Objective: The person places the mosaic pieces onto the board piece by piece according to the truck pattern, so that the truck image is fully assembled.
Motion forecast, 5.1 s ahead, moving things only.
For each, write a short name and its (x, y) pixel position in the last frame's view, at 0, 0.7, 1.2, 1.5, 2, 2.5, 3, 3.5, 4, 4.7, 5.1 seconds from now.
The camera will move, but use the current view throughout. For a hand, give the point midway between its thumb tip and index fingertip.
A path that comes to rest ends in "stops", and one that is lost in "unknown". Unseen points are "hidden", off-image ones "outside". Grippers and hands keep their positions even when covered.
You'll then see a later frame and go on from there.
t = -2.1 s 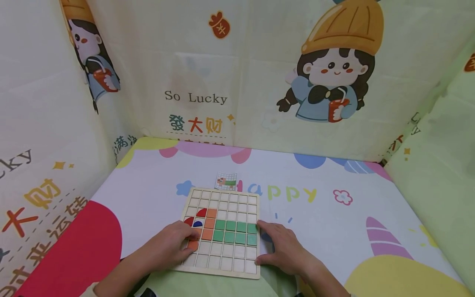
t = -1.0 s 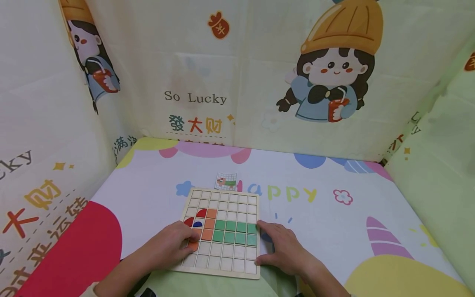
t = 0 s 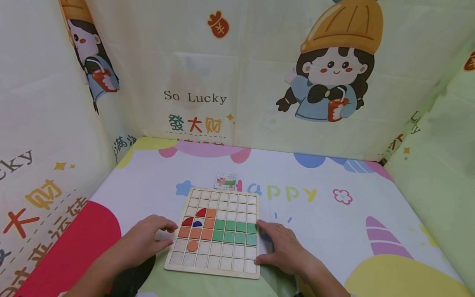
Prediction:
round orange mosaic piece: hidden hidden (153, 241) (156, 242) (157, 242) (157, 241) (158, 241) (162, 238) (166, 230) (186, 228) (202, 234)
left hand: (174, 241) (164, 246) (162, 249) (158, 247) (157, 247) (158, 247) (158, 246) (163, 244) (167, 236) (188, 232) (203, 235)

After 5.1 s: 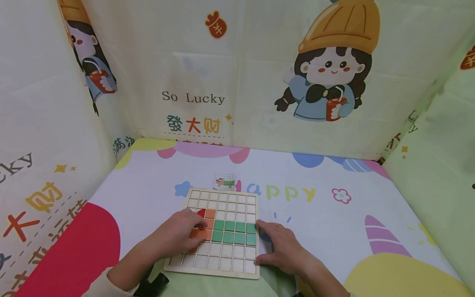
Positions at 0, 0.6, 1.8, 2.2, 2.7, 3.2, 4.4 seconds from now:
round orange mosaic piece: (202, 235) (221, 242) (239, 250) stops
left hand: (202, 236) (223, 244) (240, 255) (242, 255) (243, 256) (237, 249) (185, 230)

